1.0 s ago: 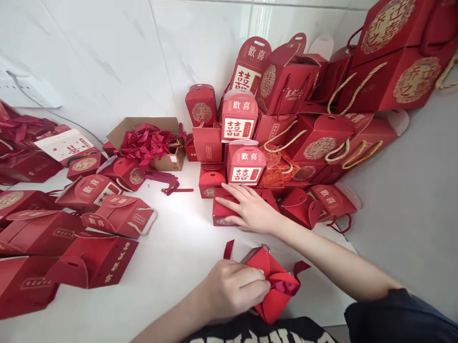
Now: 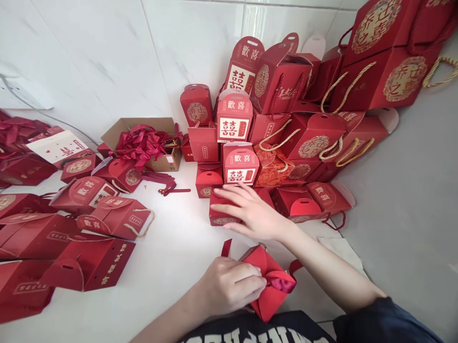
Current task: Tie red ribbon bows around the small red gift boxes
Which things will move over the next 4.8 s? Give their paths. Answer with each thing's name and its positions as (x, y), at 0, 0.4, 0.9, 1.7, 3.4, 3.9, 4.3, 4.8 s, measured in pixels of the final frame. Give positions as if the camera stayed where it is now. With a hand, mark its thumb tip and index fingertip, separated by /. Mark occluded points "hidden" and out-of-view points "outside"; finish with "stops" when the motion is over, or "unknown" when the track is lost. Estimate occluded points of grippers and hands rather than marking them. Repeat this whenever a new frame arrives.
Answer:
small red gift box with gold cord handle: (266, 283) (265, 283) (253, 292) (265, 284) (253, 277) (234, 255) (237, 251) (237, 251)
red satin ribbon: (280, 283) (279, 284) (220, 251) hidden (264, 272) (239, 240) stops
small red box with petal top: (262, 198) (274, 202) (274, 206) stops
small red box with slotted flap and gold emblem: (224, 209) (233, 210) (242, 208) stops
small red box with two lettered flaps: (118, 217) (118, 217) (111, 222) (209, 204) stops
right hand: (229, 225)/(217, 206) (219, 222)/(221, 213) (81, 240)/(76, 224) (135, 240)/(123, 232) (174, 213)/(158, 193) (239, 235)/(234, 235) (245, 233)/(249, 237) (249, 241)/(245, 231)

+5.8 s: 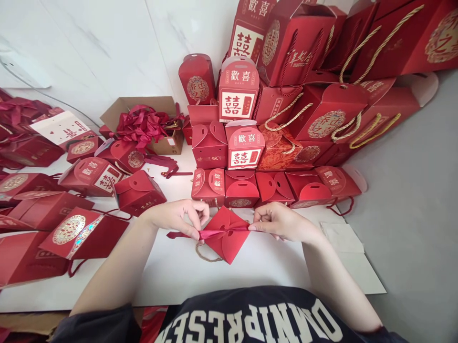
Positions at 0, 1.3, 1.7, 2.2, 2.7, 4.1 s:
small red gift box with gold cord handle: (226, 234) (226, 239) (225, 242) (222, 244) (223, 243) (221, 231)
red satin ribbon: (225, 231) (236, 228) (234, 228) (230, 229) (234, 235) (222, 226)
left hand: (202, 239)/(203, 241) (227, 236)/(229, 228) (230, 237)/(226, 232) (229, 233)/(227, 231) (229, 235)/(227, 231) (196, 231)/(189, 240)
right hand: (249, 227)/(259, 232) (250, 227)/(249, 235) (239, 233)/(229, 230) (232, 234)/(229, 219) (229, 229)/(235, 233) (242, 226)/(254, 237)

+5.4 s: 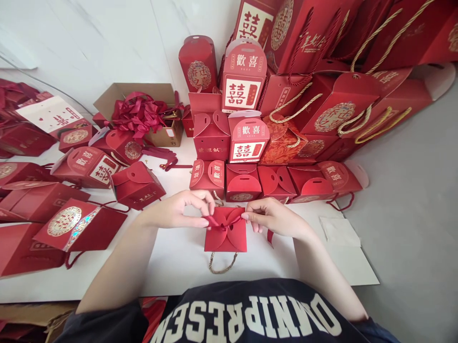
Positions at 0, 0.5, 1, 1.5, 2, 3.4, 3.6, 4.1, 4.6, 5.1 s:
red satin ribbon: (225, 224) (226, 219) (226, 214) (235, 210) (237, 213) (227, 212) (226, 212) (225, 213) (227, 212) (221, 216)
left hand: (210, 225)/(209, 227) (205, 229)/(197, 229) (217, 223)/(216, 226) (234, 215)/(233, 217) (233, 219)/(227, 214) (229, 212)/(219, 211) (228, 208)/(220, 211) (226, 207)/(221, 212) stops
right hand: (243, 215)/(252, 226) (250, 213)/(259, 225) (247, 213)/(255, 224) (246, 212)/(254, 223) (248, 220)/(254, 228) (233, 211)/(230, 208) (228, 218)/(234, 215) (231, 205)/(228, 198) (226, 216)/(230, 207) (235, 217)/(229, 219)

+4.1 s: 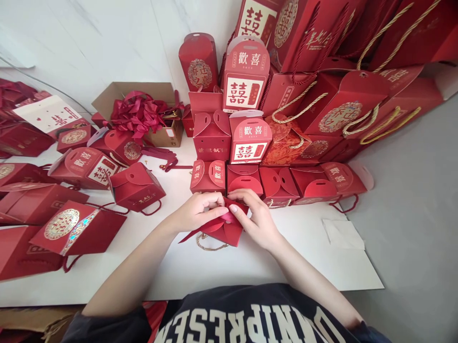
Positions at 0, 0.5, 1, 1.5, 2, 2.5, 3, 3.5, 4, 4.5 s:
left hand: (227, 210)/(222, 215) (228, 210)/(222, 215) (229, 208)/(224, 214) (229, 223)/(230, 215) (222, 214)/(226, 217) (221, 216)/(224, 225) (223, 221)/(215, 220) (208, 218)/(199, 225) (203, 224)/(212, 239) (204, 221)/(220, 221)
right hand: (233, 207)/(229, 201) (228, 219)/(231, 210) (236, 220)/(231, 223) (235, 223)/(230, 223) (235, 220)/(236, 219) (231, 219)/(227, 217) (232, 219)/(232, 219) (248, 219)/(250, 220) (242, 218)/(242, 217) (242, 219)/(243, 216)

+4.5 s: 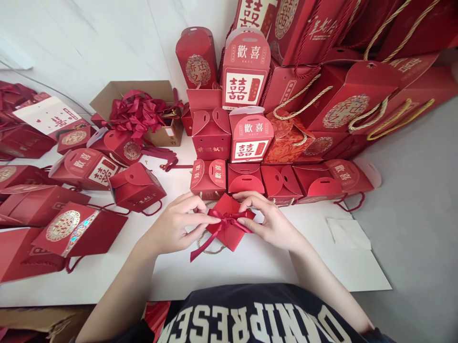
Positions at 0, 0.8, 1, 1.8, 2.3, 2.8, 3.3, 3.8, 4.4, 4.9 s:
left hand: (204, 222)/(221, 221) (206, 216)/(211, 216) (214, 217)/(211, 219) (229, 227)/(210, 222) (229, 227)/(210, 223) (229, 227)/(210, 224) (229, 227)/(210, 225) (223, 217)/(208, 226) (231, 216)/(207, 223) (234, 227)/(210, 222)
right hand: (243, 219)/(244, 216) (240, 221)/(247, 218) (240, 220)/(243, 217) (237, 224)/(246, 220) (241, 223)/(240, 220) (240, 223)/(236, 219) (240, 220)/(237, 216) (240, 235)/(245, 232) (248, 253)/(242, 263) (241, 220)/(243, 213)

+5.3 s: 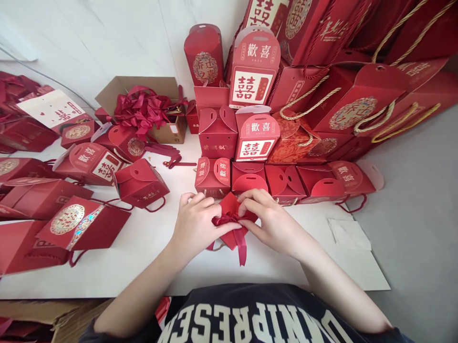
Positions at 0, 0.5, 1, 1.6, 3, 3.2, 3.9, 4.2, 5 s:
left hand: (239, 224)/(215, 222) (237, 222)/(217, 225) (232, 224)/(208, 217) (221, 205)/(207, 216) (225, 209)/(207, 217) (225, 205)/(206, 214) (235, 216)/(211, 216) (235, 218)/(210, 216) (233, 223)/(208, 216)
right hand: (246, 218)/(242, 218) (244, 219)/(239, 221) (243, 216)/(246, 222) (247, 215)/(251, 222) (248, 212)/(256, 226) (249, 209)/(260, 226) (275, 220)/(270, 217) (243, 213)/(245, 211) (246, 212)/(254, 223)

